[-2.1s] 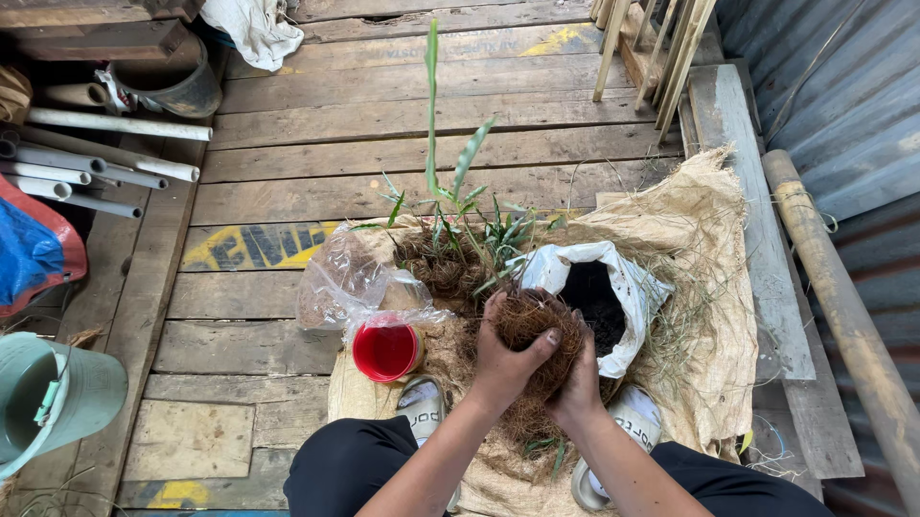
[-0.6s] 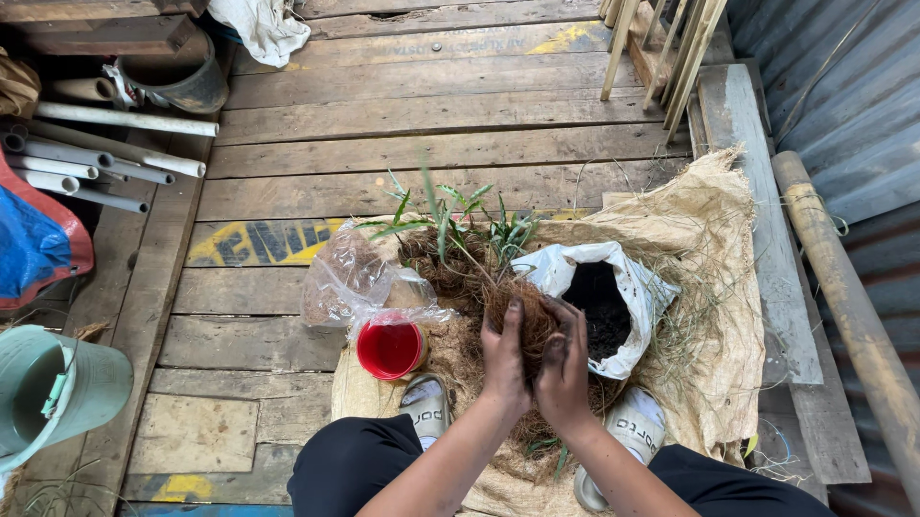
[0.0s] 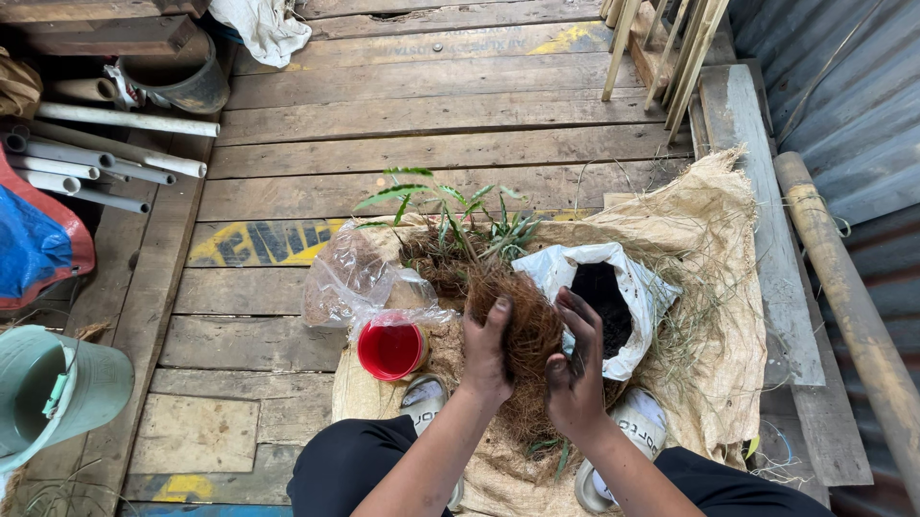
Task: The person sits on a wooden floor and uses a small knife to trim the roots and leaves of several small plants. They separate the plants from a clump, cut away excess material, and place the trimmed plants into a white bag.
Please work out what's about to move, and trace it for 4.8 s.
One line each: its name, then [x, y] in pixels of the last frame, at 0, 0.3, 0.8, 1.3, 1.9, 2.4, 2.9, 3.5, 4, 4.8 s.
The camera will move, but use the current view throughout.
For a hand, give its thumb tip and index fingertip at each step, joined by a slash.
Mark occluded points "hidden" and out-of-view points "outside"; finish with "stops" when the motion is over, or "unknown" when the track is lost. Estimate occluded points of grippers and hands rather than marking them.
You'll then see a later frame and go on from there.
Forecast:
coconut fiber ball with leafy seedling: [519, 323] [524, 324] [527, 329] [533, 331] [538, 325] [540, 324] [543, 327] [544, 328] [531, 327] [550, 330]
left hand: [505, 300]/[511, 279] [530, 320]/[517, 288] [486, 338]/[519, 295] [491, 324]/[519, 304] [536, 325]/[533, 303] [547, 320]/[529, 301] [544, 321]/[528, 296] [556, 333]/[537, 305] [562, 340]/[535, 308] [504, 339]/[501, 293]
right hand: [557, 359]/[556, 305] [557, 368]/[550, 320] [555, 342]/[551, 299] [565, 329]/[554, 299] [558, 326]/[551, 300] [552, 341]/[553, 308] [551, 337]/[552, 319] [563, 328]/[573, 315] [573, 325]/[544, 300] [592, 308]/[562, 306]

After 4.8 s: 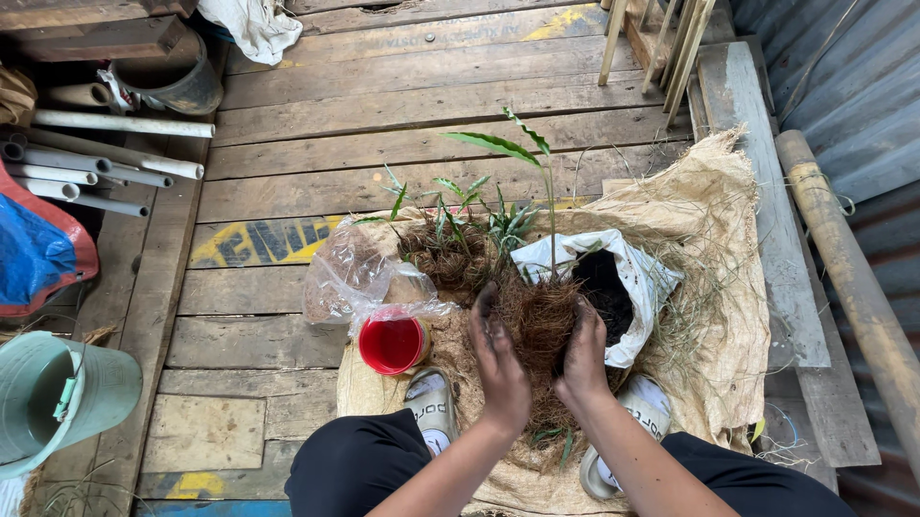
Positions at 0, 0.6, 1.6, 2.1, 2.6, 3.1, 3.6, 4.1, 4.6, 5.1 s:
coconut fiber ball with leafy seedling: [545, 323] [529, 316] [526, 335] [527, 324] [532, 310] [506, 314] [506, 316] [517, 324] [541, 326] [539, 323]
left hand: [495, 335]/[493, 289] [527, 315]/[516, 296] [513, 303]/[512, 283] [528, 313]/[518, 277] [518, 300]/[513, 287] [495, 294]/[494, 285] [509, 297]/[507, 280] [519, 299]/[513, 282] [544, 314]/[537, 286] [547, 312]/[517, 275]
right hand: [586, 300]/[557, 299] [544, 316]/[547, 299] [594, 313]/[558, 286] [571, 315]/[538, 289] [561, 318]/[557, 287] [516, 351]/[525, 296] [520, 352]/[523, 296] [558, 362]/[543, 291] [577, 330]/[561, 286] [565, 336]/[568, 296]

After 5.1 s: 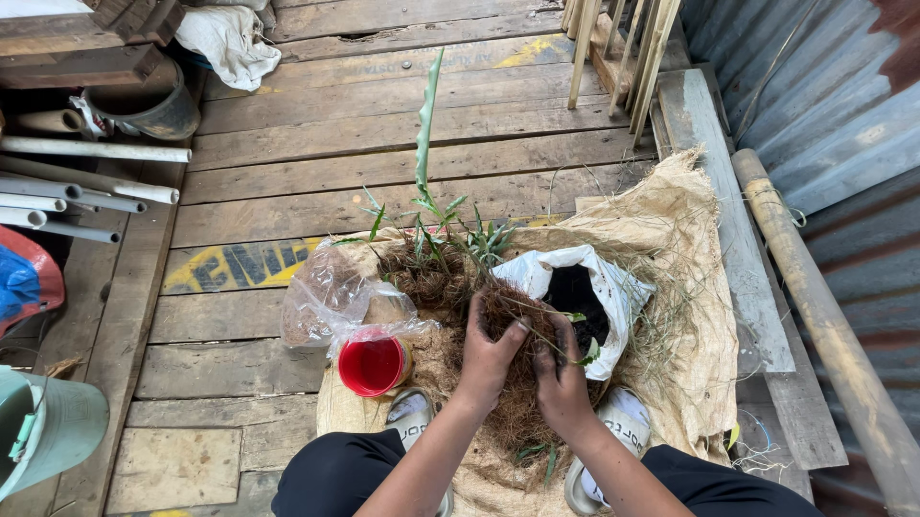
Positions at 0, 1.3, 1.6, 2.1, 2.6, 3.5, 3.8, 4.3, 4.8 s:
coconut fiber ball with leafy seedling: [517, 336] [558, 382] [562, 390] [537, 356] [536, 338] [522, 332] [523, 344] stops
long dry grass binding strands: hidden hidden hidden hidden hidden hidden [607, 270] [600, 280] [563, 306]
left hand: [524, 324]/[495, 290] [576, 378]/[559, 344] [581, 392]/[567, 355] [550, 340]/[528, 319] [538, 321]/[518, 306] [529, 307]/[486, 302] [527, 326]/[487, 317] [532, 333]/[492, 322] [501, 306]/[554, 309]
right hand: [542, 347]/[545, 308] [577, 302]/[577, 262] [580, 304]/[570, 266] [609, 307]/[598, 290] [591, 327]/[578, 315] [586, 298]/[585, 289] [592, 285]/[608, 270] [609, 283]/[599, 278] [571, 301]/[548, 254]

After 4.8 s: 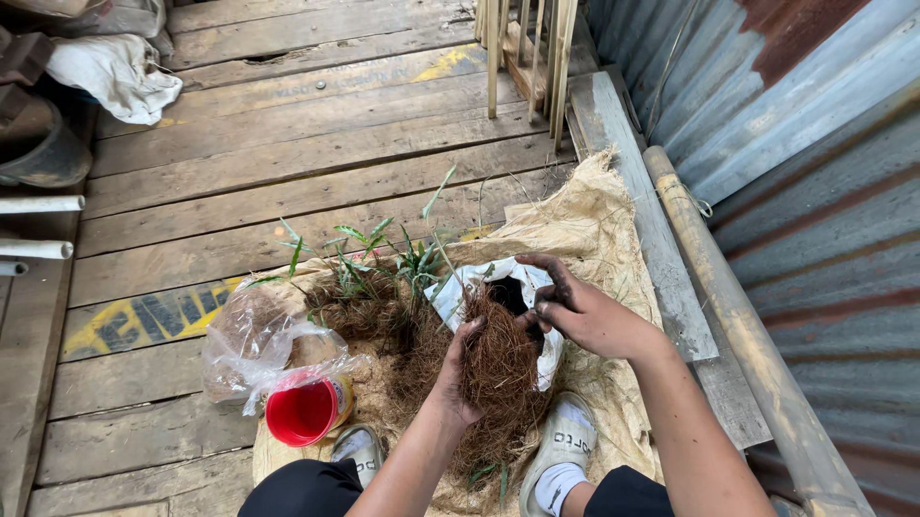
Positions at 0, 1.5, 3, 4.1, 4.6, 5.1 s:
coconut fiber ball with leafy seedling: [497, 359] [347, 365] [499, 364] [373, 320] [378, 313] [499, 363]
long dry grass binding strands: [535, 313] [474, 329] [542, 307] [517, 284] [519, 277] [533, 339]
left hand: [474, 315]/[528, 316] [304, 363]/[340, 321] [493, 338]/[494, 317] [328, 299]/[352, 285] [345, 284]/[368, 271] [501, 347]/[500, 318]
right hand: [542, 308]/[520, 262] [520, 355]/[522, 337] [539, 345]/[534, 339] [641, 297]/[647, 297] [670, 275]/[667, 275] [555, 335]/[544, 315]

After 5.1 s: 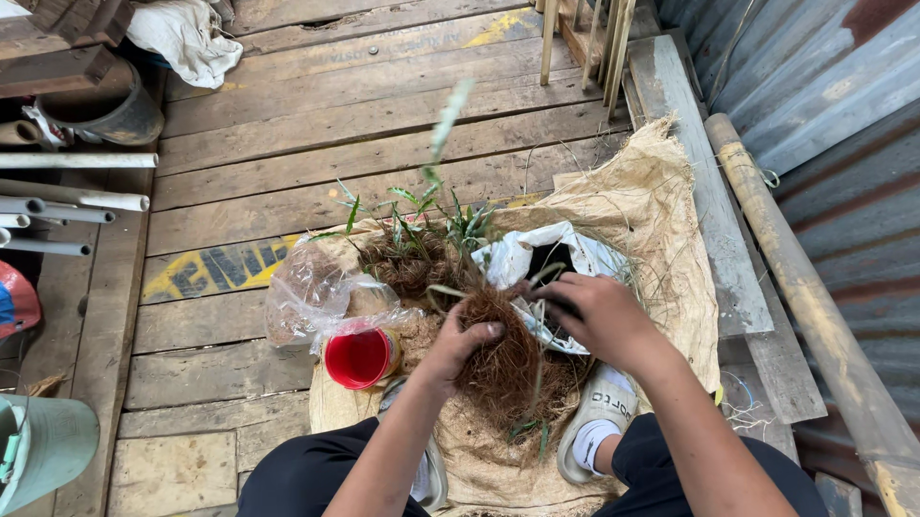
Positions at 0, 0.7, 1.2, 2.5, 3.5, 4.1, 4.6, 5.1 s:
coconut fiber ball with leafy seedling: [496, 342] [500, 345] [350, 292] [518, 358] [417, 292] [441, 300] [493, 342] [473, 325]
long dry grass binding strands: [529, 316] [536, 327] [508, 253] [536, 311] [533, 257] [536, 300] [538, 336] [548, 284]
left hand: [496, 326]/[495, 297] [491, 317]/[483, 298] [305, 272]/[335, 255] [514, 336]/[506, 313] [389, 265]/[401, 261] [430, 267]/[424, 262] [478, 306]/[512, 300] [471, 298]/[456, 281]
right hand: [551, 311]/[539, 292] [551, 319]/[535, 285] [654, 264]/[637, 245] [548, 299]/[539, 275] [615, 266]/[612, 254] [656, 250]/[645, 244] [548, 336]/[545, 320] [615, 272]/[609, 282]

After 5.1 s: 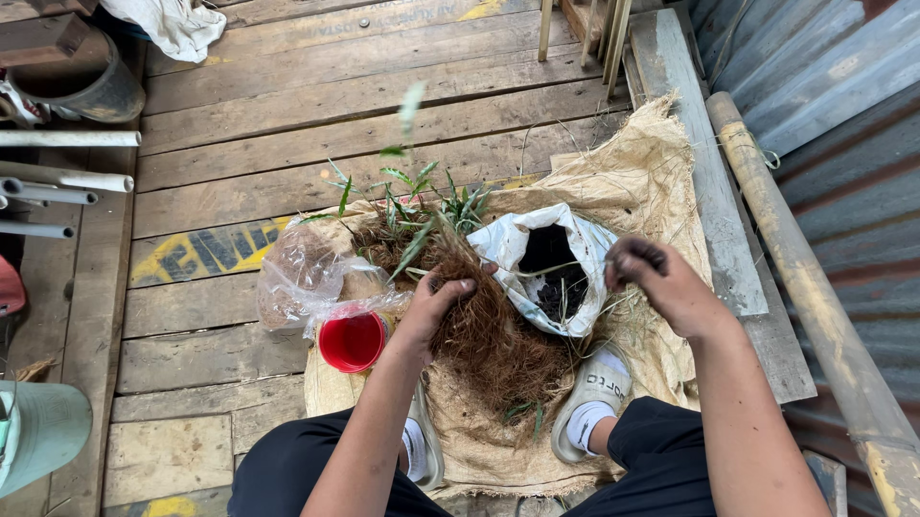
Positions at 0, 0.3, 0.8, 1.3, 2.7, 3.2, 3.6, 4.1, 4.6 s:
coconut fiber ball with leafy seedling: [470, 312] [473, 322] [461, 317] [419, 310] [441, 303] [448, 302] [489, 321] [489, 314] [476, 322]
long dry grass binding strands: [546, 270] [513, 315] [543, 295] [504, 349] [490, 354] [490, 354] hidden hidden hidden
left hand: [468, 285]/[453, 268] [462, 302]/[443, 284] [448, 305]/[445, 279] [404, 297]/[439, 263] [432, 286]/[418, 265] [441, 280]/[430, 269] [483, 302]/[464, 278] [500, 290]/[440, 273] [462, 304]/[462, 288]
right hand: [615, 257]/[608, 267] [533, 306]/[533, 286] [566, 266]/[563, 274] [528, 345]/[544, 322] [570, 296]/[555, 298] [544, 317]/[548, 309] [522, 300]/[506, 293] [531, 295]/[520, 282] [499, 335]/[497, 306]

